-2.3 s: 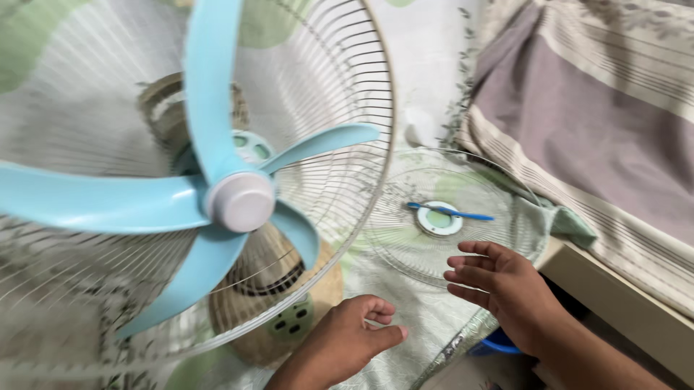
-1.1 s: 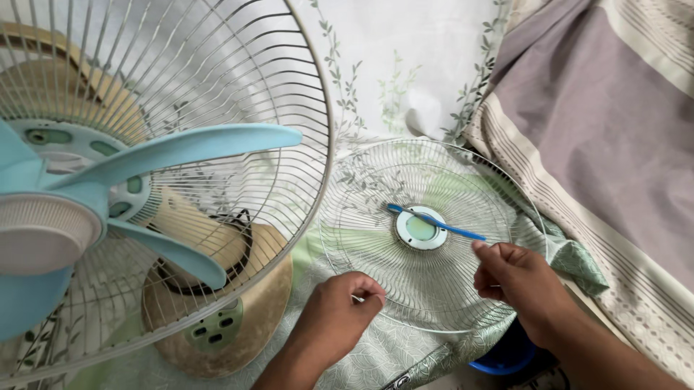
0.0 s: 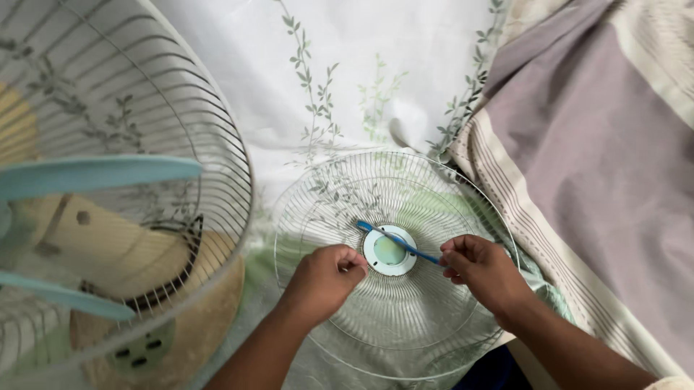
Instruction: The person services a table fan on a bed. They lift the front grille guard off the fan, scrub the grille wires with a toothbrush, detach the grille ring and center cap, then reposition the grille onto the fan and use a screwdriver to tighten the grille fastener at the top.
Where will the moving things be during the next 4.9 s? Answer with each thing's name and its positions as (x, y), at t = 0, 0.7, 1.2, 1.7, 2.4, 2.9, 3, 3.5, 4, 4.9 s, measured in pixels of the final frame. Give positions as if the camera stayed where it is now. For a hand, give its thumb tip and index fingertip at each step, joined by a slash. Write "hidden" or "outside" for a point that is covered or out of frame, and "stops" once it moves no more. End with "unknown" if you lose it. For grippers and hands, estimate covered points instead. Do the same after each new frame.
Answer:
round wire front fan grille with green cap: (393, 258) (393, 258) (393, 258) (401, 250) (450, 150) (403, 179) (396, 182) (391, 194) (382, 210) (387, 249)
blue toothbrush: (401, 244) (401, 244) (389, 238) (423, 210) (561, 49) (542, 76) (534, 87) (483, 160) (485, 176) (472, 204)
left hand: (365, 269)/(363, 266) (407, 303)/(396, 297) (466, 372)/(437, 345) (472, 357)/(455, 357) (485, 175)/(463, 196) (443, 92)/(464, 125) (419, 102)/(447, 126) (416, 134)/(444, 139) (415, 162)/(422, 154) (414, 151)/(348, 156)
right hand: (448, 254)/(444, 257) (442, 238)/(436, 221) (412, 252)/(414, 241) (442, 227)/(447, 226) (559, 97)/(541, 110) (555, 119)/(519, 144) (542, 130)/(510, 158) (483, 200)/(474, 233) (482, 203)/(471, 227) (472, 216)/(476, 251)

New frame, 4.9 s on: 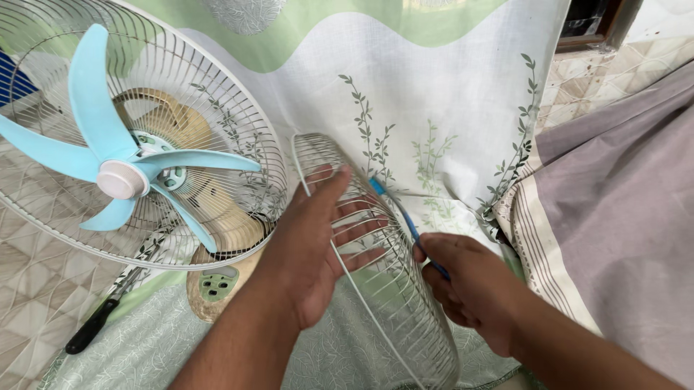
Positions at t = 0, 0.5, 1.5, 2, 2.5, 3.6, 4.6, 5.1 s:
round wire front fan grille with green cap: (385, 265) (389, 268) (381, 252) (366, 242) (357, 249) (356, 253) stops
blue toothbrush: (407, 221) (410, 216) (430, 229) (439, 214) (417, 221) (418, 190) (408, 254) (403, 228)
left hand: (343, 170)/(334, 175) (349, 181)/(348, 173) (357, 137)/(364, 153) (345, 145)/(349, 139) (331, 150)/(335, 163) (320, 165)/(328, 163) (304, 181)/(313, 174) (303, 191)/(310, 183)
right hand: (423, 239)/(419, 265) (434, 238)/(428, 266) (451, 258)/(441, 294) (457, 257)/(448, 287) (431, 255)/(420, 284) (434, 228)/(425, 252) (422, 297)/(420, 326) (416, 267)/(414, 299)

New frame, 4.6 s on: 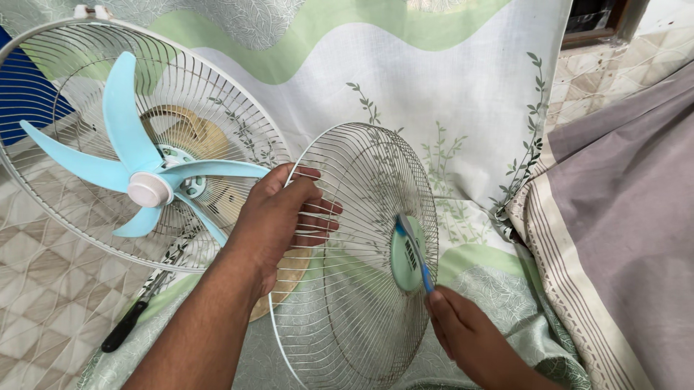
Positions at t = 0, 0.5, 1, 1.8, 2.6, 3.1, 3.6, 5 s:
round wire front fan grille with green cap: (363, 256) (363, 256) (358, 259) (370, 254) (374, 249) (393, 237) (394, 228) (406, 223)
blue toothbrush: (418, 255) (411, 228) (448, 234) (421, 189) (432, 221) (419, 191) (447, 202) (447, 223)
left hand: (312, 185)/(322, 178) (311, 194)/(318, 187) (295, 201)/(304, 192) (303, 199)/(315, 185) (311, 189)/(325, 174) (346, 165)/(358, 146) (370, 155)/(335, 133) (402, 133)/(392, 105)
right hand: (432, 296)/(431, 325) (424, 267)/(423, 298) (470, 279)/(454, 300) (453, 180)/(453, 195) (454, 199)/(453, 205) (447, 173)/(445, 173) (470, 180)/(468, 179) (477, 204)/(474, 199)

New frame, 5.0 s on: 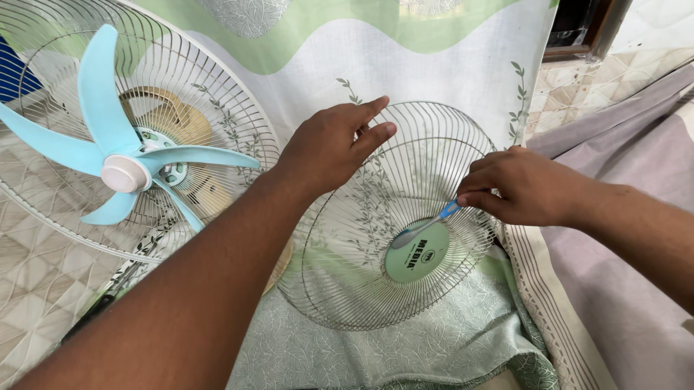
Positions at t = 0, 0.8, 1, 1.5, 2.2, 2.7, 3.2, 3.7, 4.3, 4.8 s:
round wire front fan grille with green cap: (393, 219) (393, 218) (392, 219) (387, 219) (385, 220) (384, 221) (377, 224) (367, 229) (352, 235) (372, 228)
blue toothbrush: (432, 221) (437, 222) (446, 211) (462, 211) (458, 221) (454, 224) (464, 225) (471, 167) (447, 197) (445, 234)
left hand: (393, 129)/(384, 102) (398, 127)/(388, 102) (393, 129)/(385, 100) (379, 130)/(370, 103) (372, 134)/(364, 107) (371, 134)/(362, 106) (351, 142)/(343, 113) (323, 160)/(316, 126) (267, 150)/(272, 167) (256, 175)/(269, 220)
right hand: (461, 203)/(457, 198) (466, 204)/(468, 198) (474, 201)/(477, 195) (495, 204)/(501, 203) (487, 217)/(485, 218) (486, 222)/(483, 226) (497, 223)/(491, 230) (503, 183)/(492, 193) (484, 202)/(474, 209) (474, 228)/(470, 230)

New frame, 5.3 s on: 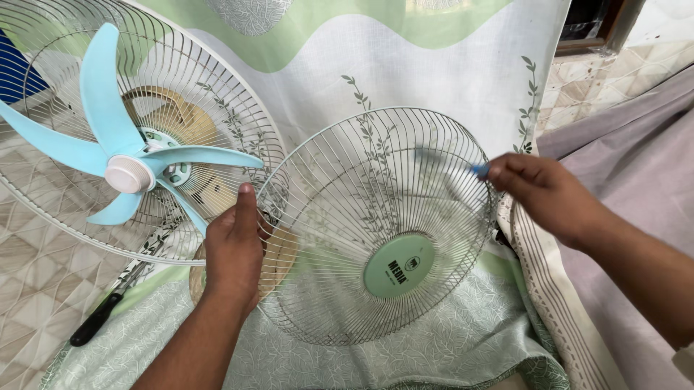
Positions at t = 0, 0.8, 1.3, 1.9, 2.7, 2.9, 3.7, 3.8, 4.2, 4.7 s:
round wire front fan grille with green cap: (375, 231) (368, 231) (363, 232) (364, 234) (384, 237) (379, 226) (373, 230) (374, 230) (369, 229) (359, 229)
blue toothbrush: (459, 164) (427, 235) (434, 185) (427, 236) (447, 210) (442, 234) (459, 221) (455, 230) (466, 191) (457, 245)
left hand: (244, 188)/(261, 230) (244, 182)/(259, 218) (238, 189)/(245, 225) (244, 164)/(260, 205) (236, 207)/(258, 238) (233, 210)/(253, 242) (229, 221)/(246, 249) (228, 221)/(244, 251) (227, 225)/(246, 243) (234, 225)/(243, 240)
right hand: (495, 174)/(485, 186) (463, 233)/(460, 232) (473, 196)/(469, 200) (463, 234)/(459, 232) (482, 208)/(474, 210) (476, 227)/(473, 225) (493, 220)/(486, 223) (490, 230)/(483, 230) (500, 204)/(489, 208) (490, 245)/(482, 244)

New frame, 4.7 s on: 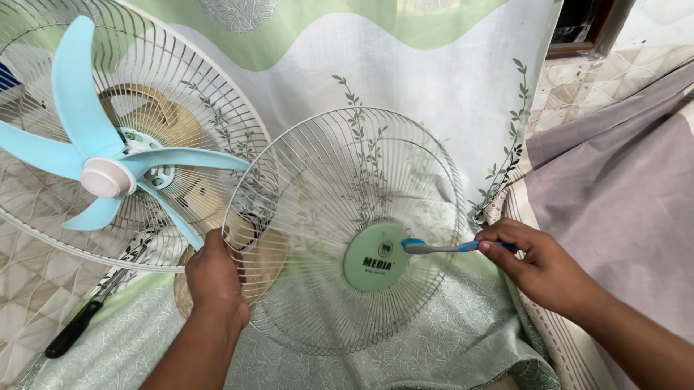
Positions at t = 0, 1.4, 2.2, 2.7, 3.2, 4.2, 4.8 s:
blue toothbrush: (450, 248) (449, 238) (461, 234) (478, 198) (468, 217) (481, 202) (451, 242)
left hand: (221, 229)/(231, 246) (221, 212)/(226, 243) (214, 218)/(219, 243) (212, 219)/(223, 234) (213, 215)/(226, 230) (209, 218)/(220, 239) (210, 216)/(222, 229)
right hand: (483, 249)/(475, 248) (482, 252)/(470, 258) (494, 245)/(483, 250) (506, 223)/(496, 242) (498, 239)/(489, 257) (513, 228)/(502, 242) (484, 256)/(475, 266)

